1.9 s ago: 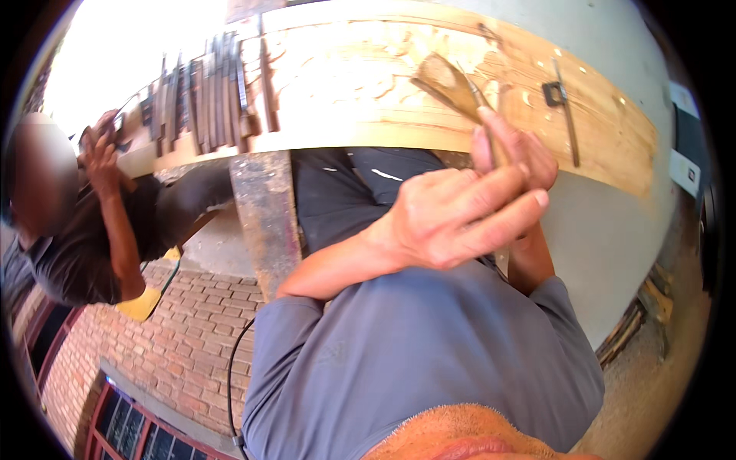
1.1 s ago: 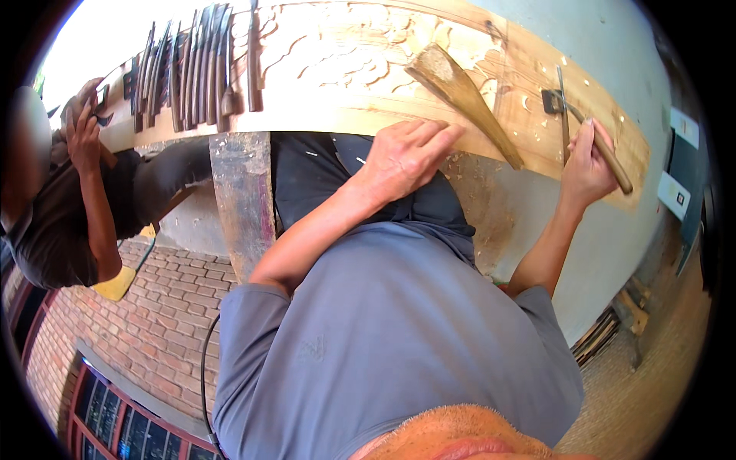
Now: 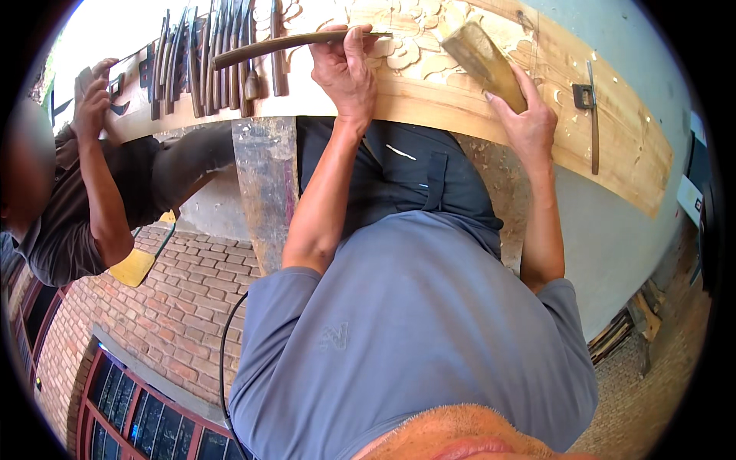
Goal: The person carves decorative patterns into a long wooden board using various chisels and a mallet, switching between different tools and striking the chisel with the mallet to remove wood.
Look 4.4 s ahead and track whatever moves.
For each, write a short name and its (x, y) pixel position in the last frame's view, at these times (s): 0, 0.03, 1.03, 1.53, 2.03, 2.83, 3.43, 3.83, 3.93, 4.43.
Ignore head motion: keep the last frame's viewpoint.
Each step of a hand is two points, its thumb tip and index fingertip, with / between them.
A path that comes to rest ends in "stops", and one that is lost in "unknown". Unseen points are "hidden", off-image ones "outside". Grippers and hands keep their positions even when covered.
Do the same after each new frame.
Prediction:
wooden mallet: (488, 67) (491, 65) (406, 3) (500, 15) (562, 38) (580, 87) (566, 84) (584, 110) (624, 141) (596, 92)
narrow wooden-handled chisel: (301, 41) (302, 41) (360, 14) (357, 11) (371, 79) (449, 104) (464, 37) (479, 62) (477, 61) (374, 20)
left hand: (354, 30)/(341, 27) (354, 30)/(342, 27) (387, 19)/(374, 10) (399, 23)/(384, 19) (406, 53)/(389, 49) (443, 77)/(430, 75) (446, 43)/(440, 34) (461, 57)/(465, 39) (459, 56)/(463, 38) (398, 24)/(395, 12)
right hand: (490, 99)/(511, 65) (491, 95)/(513, 62) outside unknown

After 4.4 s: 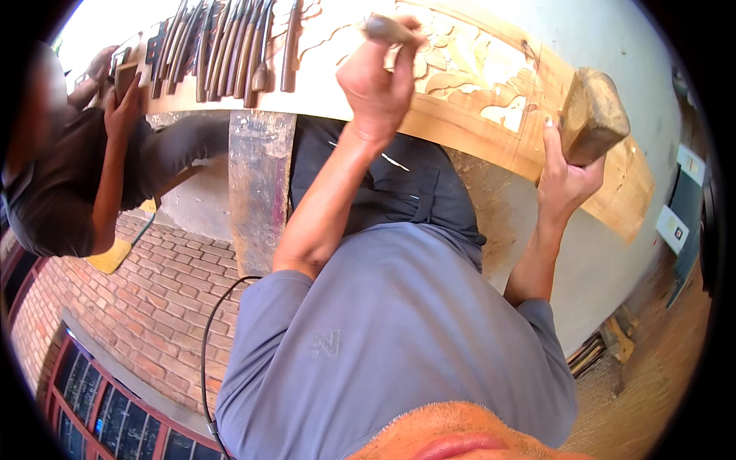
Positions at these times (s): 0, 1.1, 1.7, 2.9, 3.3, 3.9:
wooden mallet: (588, 120) (553, 107) (549, 106) hidden hidden hidden
narrow wooden-handled chisel: (393, 31) (406, 14) (408, 17) (421, 23) hidden hidden
left hand: (415, 38)/(415, 27) outside outside outside outside outside
right hand: (549, 121)/(576, 110) (525, 111)/(537, 105) (521, 110)/(532, 105) unknown

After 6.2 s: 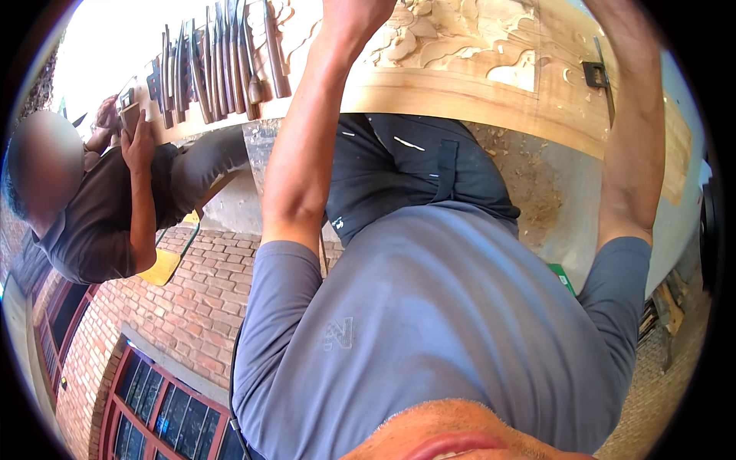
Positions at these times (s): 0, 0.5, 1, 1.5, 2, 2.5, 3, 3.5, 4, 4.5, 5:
wooden mallet: hidden hidden hidden hidden (532, 65) (508, 76) (504, 73) (503, 73) (501, 70) (496, 69) (503, 70)
narrow wooden-handled chisel: hidden hidden hidden hidden (429, 13) (303, 49) (290, 55) stops
left hand: outside outside outside outside outside (295, 41)/(316, 22) (290, 48)/(310, 25) (370, 21)/(353, 24) (255, 72)/(250, 74) (276, 64)/(264, 70) (290, 57)/(274, 67)

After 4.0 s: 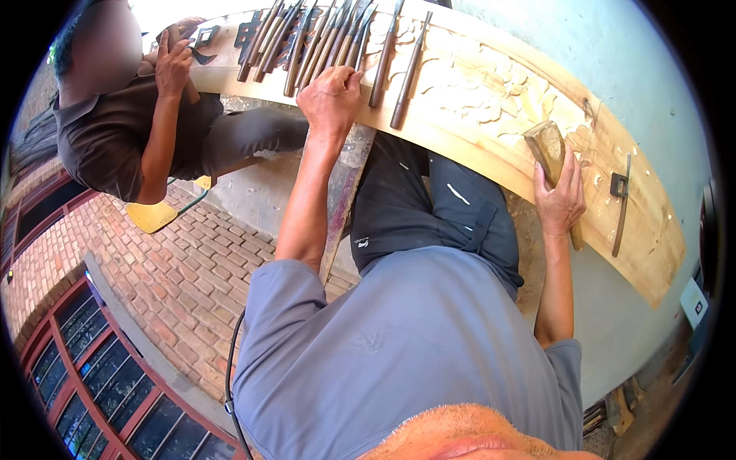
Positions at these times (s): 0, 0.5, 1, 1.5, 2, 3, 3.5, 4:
wooden mallet: (552, 161) (548, 159) (552, 161) (549, 158) (550, 158) (571, 176) (579, 227) (577, 228)
wide flat wooden-handled chisel: (385, 55) (385, 55) (385, 55) (392, 44) (462, 89) (563, 133) (560, 156) (564, 145)
left hand: (358, 72)/(352, 72) (376, 75)/(362, 75) (390, 75)/(371, 77) (378, 68)/(366, 72) (402, 74)/(424, 79) (589, 152)/(586, 135) (582, 191)/(574, 170) (591, 182)/(579, 159)
right hand: (543, 163)/(569, 143) (535, 160)/(567, 141) (538, 165)/(568, 145) (540, 163)/(569, 143) (539, 163)/(569, 144) (551, 166)/(584, 154) (588, 208)/(585, 201) (585, 205)/(582, 198)

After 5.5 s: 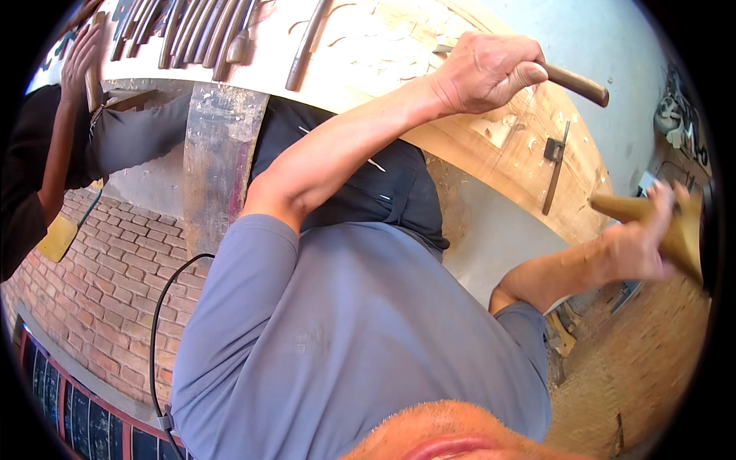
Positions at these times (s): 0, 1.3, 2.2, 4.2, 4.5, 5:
wooden mallet: (667, 224) (609, 183) (606, 168) hidden (590, 129) (530, 113)
wide flat wooden-handled chisel: (523, 67) (532, 67) (528, 44) (484, 29) (515, 105) (509, 107)
left hand: (547, 77)/(530, 75) (571, 96)/(550, 72) (575, 63)/(549, 45) (533, 14)/(520, 9) (554, 142)/(529, 109) (546, 125)/(510, 107)
right hand: (659, 184)/(675, 191) (586, 161)/(608, 163) (583, 149)/(602, 147) unknown

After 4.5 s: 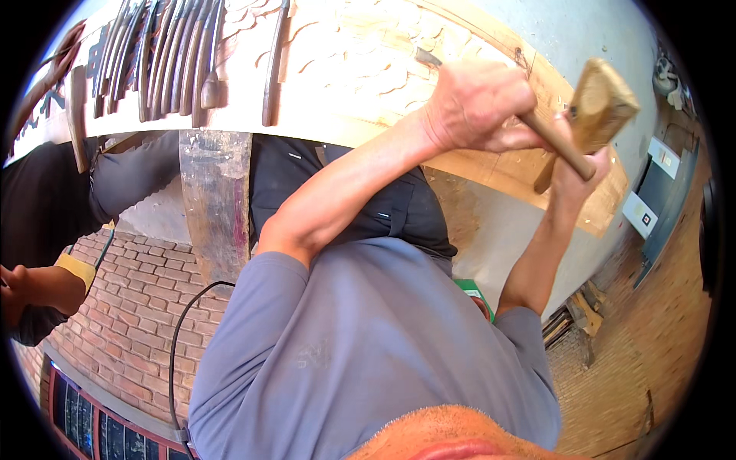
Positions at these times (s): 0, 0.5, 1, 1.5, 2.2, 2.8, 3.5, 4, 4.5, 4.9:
wooden mallet: (592, 115) (527, 103) (528, 101) (574, 128) (619, 128) (594, 183) (592, 172) (668, 237) (640, 111) (597, 160)
wide flat wooden-handled chisel: (506, 103) (500, 106) (498, 102) (498, 87) (504, 61) (487, 109) (507, 97) (525, 48) (523, 48) (500, 102)
left hand: (554, 140)/(521, 106) (543, 121)/(501, 106) (543, 113)/(501, 103) (543, 84)/(497, 86) (543, 55)/(500, 63) (529, 127)/(485, 113) (550, 106)/(504, 99) (562, 49)/(530, 55) (558, 52)/(521, 60) (541, 117)/(499, 106)
right hand: (564, 116)/(577, 114) (490, 127)/(513, 111) (491, 125)/(509, 113) (545, 137)/(561, 128) (609, 149)/(643, 152) (558, 166)/(574, 163) (554, 157)/(575, 151) (671, 192)/(685, 199) (616, 128)/(631, 128) (559, 147)/(576, 143)

